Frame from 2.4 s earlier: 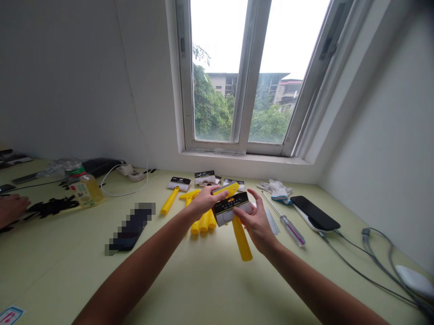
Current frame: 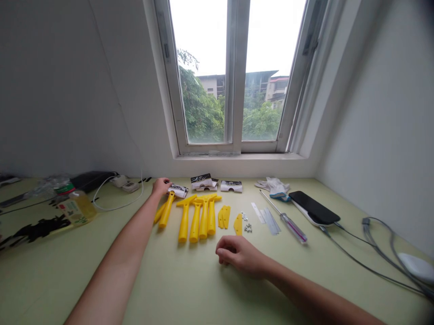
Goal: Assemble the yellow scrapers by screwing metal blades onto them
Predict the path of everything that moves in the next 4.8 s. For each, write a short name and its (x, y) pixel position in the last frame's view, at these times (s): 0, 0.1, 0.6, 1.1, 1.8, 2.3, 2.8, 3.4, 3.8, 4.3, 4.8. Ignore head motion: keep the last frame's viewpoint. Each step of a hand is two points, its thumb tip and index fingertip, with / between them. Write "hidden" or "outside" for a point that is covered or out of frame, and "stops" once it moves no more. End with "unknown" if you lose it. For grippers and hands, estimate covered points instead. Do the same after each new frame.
yellow scraper with blade: (160, 212) (159, 213) (163, 208) hidden hidden (161, 203) stops
black and white cardboard sleeve: (184, 194) (183, 194) (177, 192) (166, 190) stops
yellow scraper handle: (184, 219) (184, 219) (184, 219) (184, 219) (184, 219) (182, 220) (196, 254) (204, 275) stops
left hand: (172, 179)/(170, 178) (173, 180)/(171, 178) (172, 185)/(169, 182) (175, 208)/(171, 206) (180, 201)/(177, 198) (186, 207)/(184, 201) (213, 223)/(214, 222) (222, 239)/(221, 245) stops
right hand: (219, 252)/(219, 257) (219, 252)/(219, 257) (219, 252)/(218, 257) (219, 253)/(219, 259) (234, 229)/(232, 233) (254, 215)/(252, 218) (239, 230)/(232, 221) (258, 203)/(253, 204) (270, 214)/(273, 214) (269, 212)/(271, 210) (271, 219)/(275, 218)

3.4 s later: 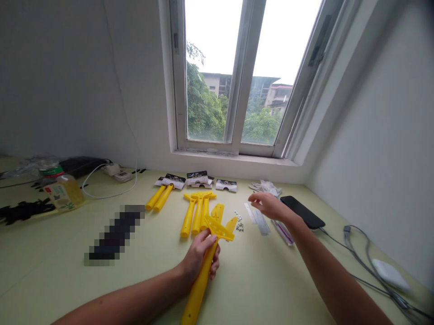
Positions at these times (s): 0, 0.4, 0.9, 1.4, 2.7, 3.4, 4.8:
yellow scraper handle: (205, 267) (206, 268) (206, 268) (206, 266) (210, 270) (220, 276) (212, 281)
metal scraper blade: (262, 222) (263, 224) (266, 226) (266, 226) (246, 224) (233, 238) (221, 234)
left hand: (216, 236)/(215, 241) (217, 236)/(216, 242) (217, 236)/(215, 243) (217, 237)/(217, 241) (224, 244)/(225, 245) (229, 248)/(230, 248) (221, 229)/(221, 238)
right hand: (252, 205)/(247, 204) (262, 215)/(265, 216) (261, 214)/(263, 212) (263, 220)/(267, 219) (240, 220)/(242, 220) (225, 235)/(222, 228) (229, 238)/(222, 236)

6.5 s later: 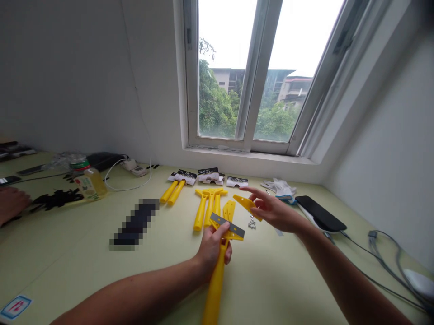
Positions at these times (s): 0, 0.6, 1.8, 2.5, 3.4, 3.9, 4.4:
yellow scraper handle: (218, 268) (219, 272) (222, 274) (223, 276) (225, 272) (225, 271) (228, 276)
metal scraper blade: (228, 226) (229, 227) (231, 230) (230, 232) (235, 228) (235, 231) (238, 233)
yellow clamp plate: (248, 206) (242, 214) (239, 227) (234, 235) (238, 236) (238, 239) (241, 243)
left hand: (228, 221)/(223, 230) (229, 223)/(226, 231) (232, 223)/(232, 235) (235, 231)/(236, 239) (236, 231)/(233, 237) (236, 232)/(233, 236) (241, 236)/(236, 239)
right hand: (250, 208)/(240, 193) (250, 211)/(249, 206) (241, 228)/(240, 229) (238, 236)/(232, 229) (240, 232)/(236, 233) (239, 233)/(240, 236) (243, 237)/(244, 239)

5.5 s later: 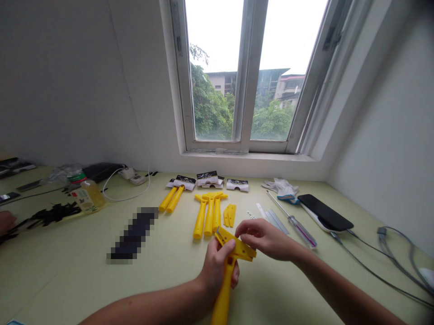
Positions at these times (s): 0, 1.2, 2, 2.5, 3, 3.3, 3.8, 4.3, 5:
yellow scraper handle: (226, 282) (223, 289) (222, 289) (219, 290) (218, 288) (218, 284) (218, 275) (211, 266) (220, 275)
metal scraper blade: (235, 237) hidden (235, 238) (239, 237) (238, 235) (240, 233) (243, 233) (225, 220) (235, 234)
yellow clamp plate: (235, 246) (233, 243) (234, 246) (237, 244) (236, 243) (238, 241) (240, 239) (224, 226) (233, 239)
left hand: (233, 238)/(231, 241) (228, 234)/(230, 245) (235, 243)/(231, 244) (244, 244)/(240, 246) (242, 243)/(237, 243) (245, 242)/(241, 242) (247, 241)/(241, 239) (229, 226)/(226, 225) (236, 238)/(231, 235)
right hand: (241, 237)/(238, 241) (239, 249)/(237, 247) (238, 242)/(236, 241) (239, 240)/(242, 243) (240, 239)/(241, 244) (244, 237)/(244, 243) (246, 236)/(248, 241) (260, 219)/(258, 221) (251, 212)/(253, 215)

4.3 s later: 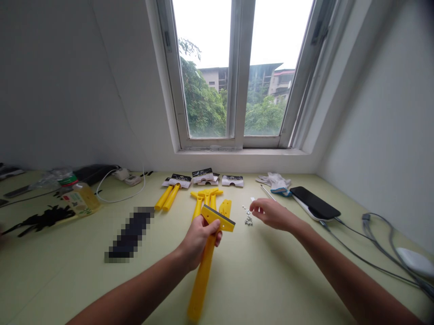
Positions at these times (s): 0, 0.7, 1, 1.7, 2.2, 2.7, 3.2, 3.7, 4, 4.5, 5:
yellow scraper handle: (205, 258) (215, 267) (216, 269) (216, 271) (219, 262) (219, 264) (218, 264) (213, 261) (212, 261) stops
metal scraper blade: (219, 215) (229, 227) (232, 230) (227, 228) (227, 216) (228, 219) (232, 220) (231, 222) (232, 222) stops
yellow clamp plate: (218, 220) (227, 233) (230, 236) (225, 233) (226, 222) (227, 226) (230, 226) (229, 228) (232, 229) (231, 228) (238, 234)
small silver screw: hidden hidden (242, 207) (235, 225) (233, 226) (234, 231) (234, 232) (235, 233) hidden hidden hidden
left hand: (223, 220)/(220, 220) (230, 231)/(225, 229) (232, 235)/(228, 233) (226, 231)/(224, 229) (228, 222)/(227, 222) (229, 224)/(227, 223) (231, 224)/(230, 224) (232, 225)/(222, 216) (235, 226)/(228, 224) (231, 232)/(234, 224) (237, 237)/(248, 233)
right hand: (253, 212)/(251, 214) (246, 206)/(248, 209) (243, 206)/(244, 208) (240, 226)/(236, 229) (236, 229)/(236, 233) (235, 230)/(236, 223) (238, 233)/(231, 219) (256, 220)/(255, 221) (236, 227)/(230, 222) (234, 232)/(233, 232) (234, 225)/(236, 230)

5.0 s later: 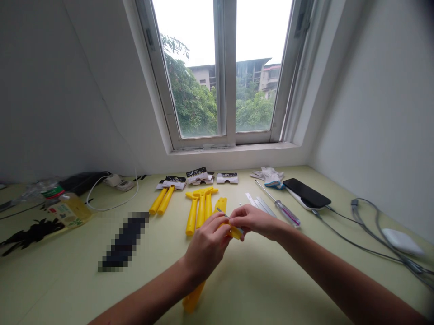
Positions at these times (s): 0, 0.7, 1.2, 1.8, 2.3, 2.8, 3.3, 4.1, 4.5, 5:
yellow scraper handle: (205, 264) (206, 260) (207, 257) (212, 235) (210, 242) (210, 245) (211, 249) (212, 247) (214, 250) (212, 242)
metal scraper blade: (229, 221) (230, 225) (230, 222) (223, 196) (219, 197) (219, 198) (222, 199) (226, 203) stops
yellow clamp plate: (233, 231) (228, 231) (228, 227) (225, 204) (221, 204) (219, 205) (225, 207) (228, 211) (231, 212) (227, 208)
small silver screw: hidden (234, 236) (234, 232) hidden hidden hidden hidden hidden hidden (235, 210)
small silver screw: hidden hidden (245, 216) (223, 200) (219, 204) (218, 206) (221, 206) (222, 211) (224, 210) (220, 205)
left hand: (232, 234)/(242, 229) (225, 227)/(220, 230) (222, 226)/(221, 227) (224, 205)/(225, 205) (221, 208)/(222, 203) (221, 208)/(222, 203) (224, 210)/(225, 210) (227, 214)/(227, 210) (229, 215)/(230, 213) (221, 209)/(222, 210)
right hand: (228, 223)/(230, 227) (249, 214)/(249, 219) (249, 219)/(249, 223) (228, 202)/(226, 206) (227, 210)/(220, 208) (226, 211)/(217, 209) (227, 206)/(225, 210) (224, 209)/(222, 206) (226, 210)/(225, 210) (274, 205)/(278, 204)

